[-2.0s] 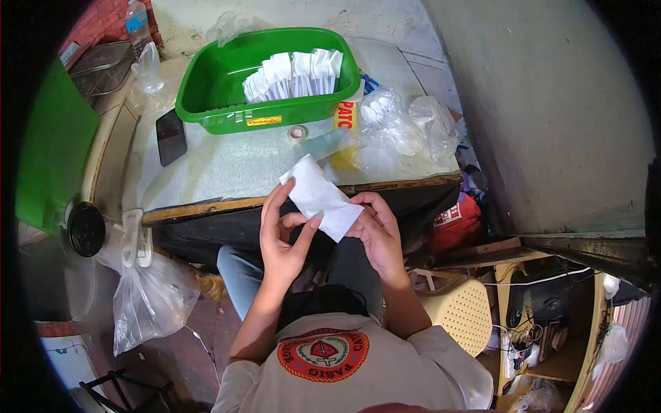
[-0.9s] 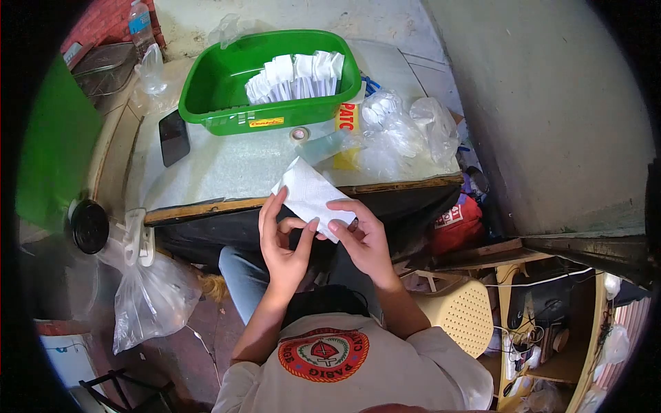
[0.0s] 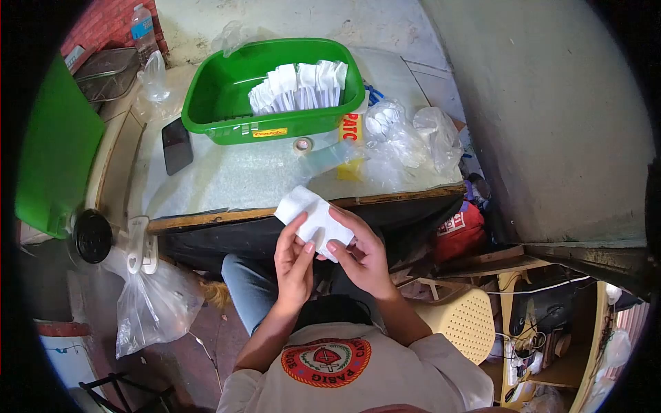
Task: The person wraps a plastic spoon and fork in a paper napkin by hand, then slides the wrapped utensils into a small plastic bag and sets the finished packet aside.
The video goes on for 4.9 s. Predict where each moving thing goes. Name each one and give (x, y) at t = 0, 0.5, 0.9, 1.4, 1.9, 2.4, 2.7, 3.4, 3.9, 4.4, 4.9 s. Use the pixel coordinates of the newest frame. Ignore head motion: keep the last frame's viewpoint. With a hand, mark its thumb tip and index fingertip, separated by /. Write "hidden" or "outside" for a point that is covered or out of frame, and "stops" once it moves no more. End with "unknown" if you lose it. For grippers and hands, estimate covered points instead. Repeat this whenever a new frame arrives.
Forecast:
white paper napkin: (315, 221) (316, 226) (315, 235) (324, 247) (321, 251) (316, 256) (323, 262) (325, 259) (325, 250) stops
left hand: (310, 241)/(296, 209) (317, 232)/(311, 201) (292, 228)/(286, 201) (312, 242)/(317, 227) (307, 244)/(312, 223) (314, 253)/(322, 231) (313, 255)/(321, 235) (317, 251)/(326, 231) (299, 235)/(303, 217) (311, 242)/(336, 228) (290, 221)/(305, 197)
right hand: (332, 244)/(334, 210) (332, 250)/(331, 216) (338, 255)/(334, 224) (346, 264)/(339, 233) (351, 269)/(342, 232) (335, 255)/(324, 250) (352, 251)/(342, 256) (334, 257)/(327, 232) (339, 248)/(328, 236) (339, 249)/(326, 222) (339, 254)/(325, 225)

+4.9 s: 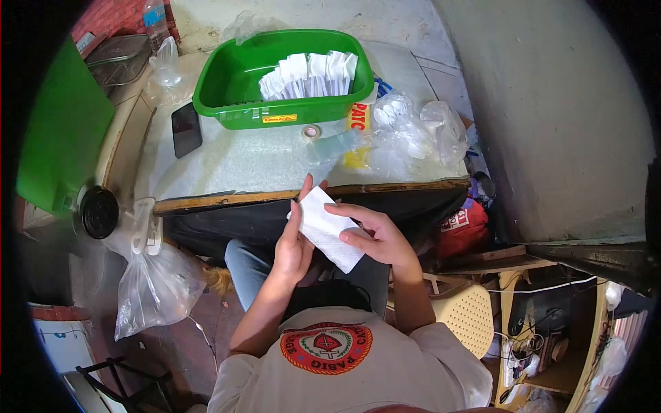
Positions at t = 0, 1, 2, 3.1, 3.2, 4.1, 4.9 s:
white paper napkin: (329, 228) (327, 230) (340, 228) (305, 240) (304, 239) (307, 239) (314, 207)
white plastic spoon: hidden hidden hidden (385, 115) (382, 115) (382, 112) (365, 168)
left hand: (296, 202)/(311, 180) (306, 208)/(311, 198) (317, 221)/(337, 211) (282, 231)/(302, 220) (281, 230)/(301, 219) (283, 230)/(303, 219) (289, 201)/(305, 186)
right hand: (343, 237)/(331, 208) (362, 232)/(350, 220) (368, 213)/(373, 204) (386, 114)/(391, 109) (383, 116)/(390, 110) (387, 112)/(389, 105) (364, 167)/(366, 151)

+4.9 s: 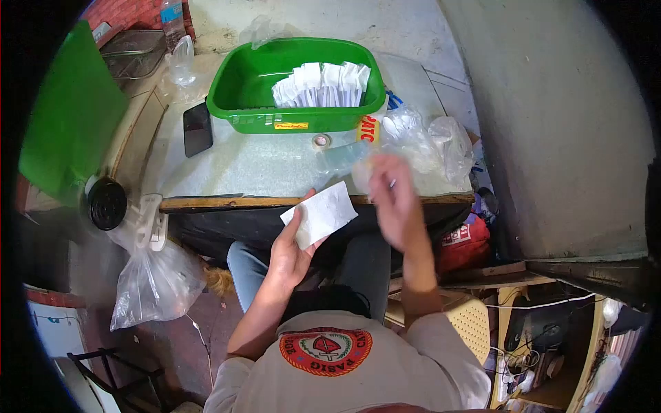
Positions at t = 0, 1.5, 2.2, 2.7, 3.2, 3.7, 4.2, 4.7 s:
white paper napkin: (321, 215) (330, 214) (335, 224) (333, 245) (339, 225) (341, 215) (337, 216) (336, 219)
white plastic spoon: (374, 180) (332, 230) (340, 236) (347, 242) (355, 244) hidden hidden hidden
left hand: (298, 208)/(314, 194) (302, 215)/(321, 198) (304, 250)/(331, 229) (303, 256)/(331, 249) (325, 238)/(326, 231) (324, 222)/(322, 216) (323, 216)/(316, 210) (322, 217)/(307, 213)
right hand: (373, 179)/(376, 163) (333, 235)/(334, 221) (343, 244)/(339, 234) (352, 249)/(349, 242) (352, 241)/(352, 224) (346, 243)/(354, 226) (340, 243)/(350, 220) (344, 236)/(344, 213)

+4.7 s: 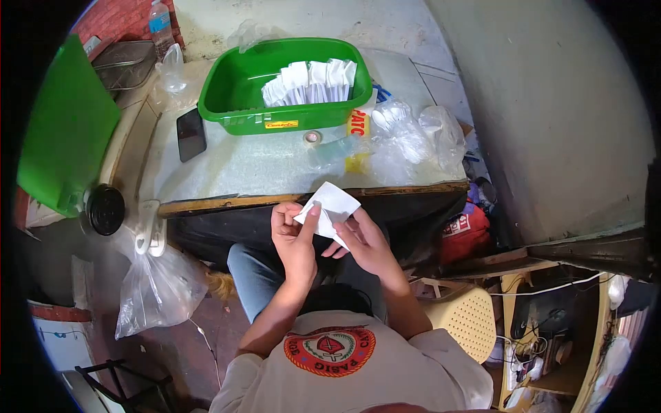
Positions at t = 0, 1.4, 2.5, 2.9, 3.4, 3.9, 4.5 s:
white paper napkin: (328, 211) (333, 210) (330, 213) (329, 212) (306, 224) (301, 238) (300, 241)
white plastic spoon: hidden hidden hidden hidden (320, 250) (313, 260) (312, 264)
left hand: (315, 210)/(300, 206) (306, 207)/(325, 202) (314, 210)/(325, 203) (310, 209)/(320, 199) (291, 221)/(299, 214) (286, 235)/(293, 229) (285, 239)/(291, 233)
right hand: (338, 227)/(336, 205) (335, 225)/(336, 210) (335, 227)/(335, 213) (335, 226)/(334, 211) (444, 167)/(443, 164) (444, 149)/(447, 143) (444, 146)/(448, 145)

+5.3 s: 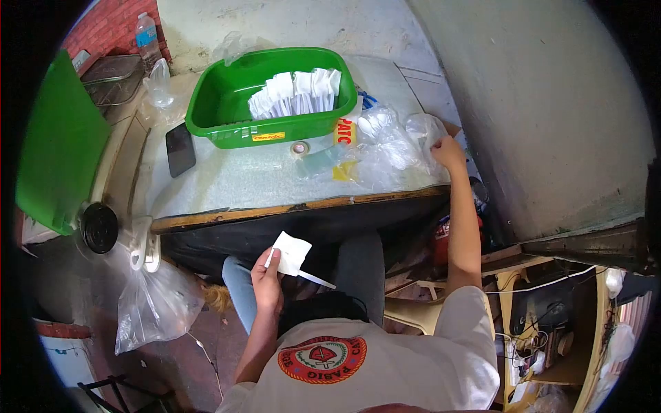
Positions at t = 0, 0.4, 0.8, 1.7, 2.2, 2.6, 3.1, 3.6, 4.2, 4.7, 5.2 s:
white paper napkin: (289, 253) (290, 252) (299, 243) (299, 218) (301, 219) (301, 221) (302, 223) (300, 222) (301, 223) (307, 224) (307, 233)
white plastic spoon: (303, 275) (303, 273) (312, 265) (323, 240) hidden hidden hidden hidden hidden hidden hidden
white plastic fork: hidden (444, 136) (424, 179) (316, 240) (315, 242) (314, 243) (315, 244) (313, 242) (315, 244) stops
left hand: (275, 251)/(281, 245) (276, 251)/(282, 245) (284, 243)/(290, 236) (285, 221)/(291, 211) (283, 220)/(290, 211) (283, 222)/(291, 213) (296, 229)/(296, 213) (297, 229)/(294, 212) (299, 230)/(297, 212) (302, 238)/(298, 205) (307, 232)/(315, 206)
right hand: (432, 149)/(437, 148) (458, 138)/(459, 137) (451, 189)/(444, 195) (336, 245)/(338, 240) (335, 250)/(333, 241) (333, 253)/(332, 245) (332, 252)/(332, 248) (331, 255)/(321, 237) (326, 257)/(322, 241) (327, 259)/(319, 251) (326, 260)/(311, 260)

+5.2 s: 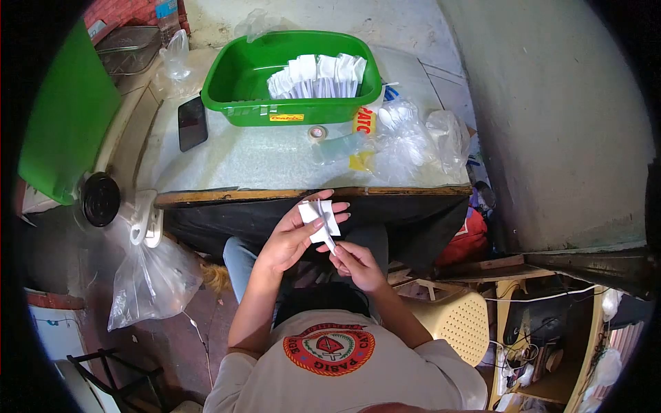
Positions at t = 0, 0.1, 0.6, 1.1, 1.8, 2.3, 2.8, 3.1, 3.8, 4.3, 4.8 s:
white paper napkin: (320, 220) (320, 220) (313, 216) (315, 210) (314, 210) (321, 201) (316, 198) (318, 196) (313, 210) stops
white plastic spoon: hidden hidden hidden hidden hidden (336, 225) (333, 216) (332, 213) (331, 230) (331, 235) (326, 240)
white plastic fork: (327, 237) (327, 238) (323, 238) (321, 236) (329, 224) (331, 226) (331, 223) (331, 222) (329, 233) (327, 237) (324, 241)
left hand: (322, 219)/(331, 193) (324, 222)/(331, 192) (299, 222)/(312, 183) (282, 209)/(301, 182) (297, 202)/(306, 187) (302, 202)/(308, 200) (297, 198)/(305, 197) (303, 214)/(305, 184) (307, 209)/(318, 190) (312, 208)/(326, 186) (319, 216)/(328, 206)
right hand: (336, 250)/(320, 248) (337, 248)/(321, 247) (333, 250)/(328, 240) (333, 248)/(329, 238) (347, 236)/(343, 223) (347, 235)/(343, 222) (349, 232)/(339, 214) (347, 233)/(338, 216) (338, 240)/(323, 234) (336, 238)/(318, 243) (335, 245)/(315, 254)

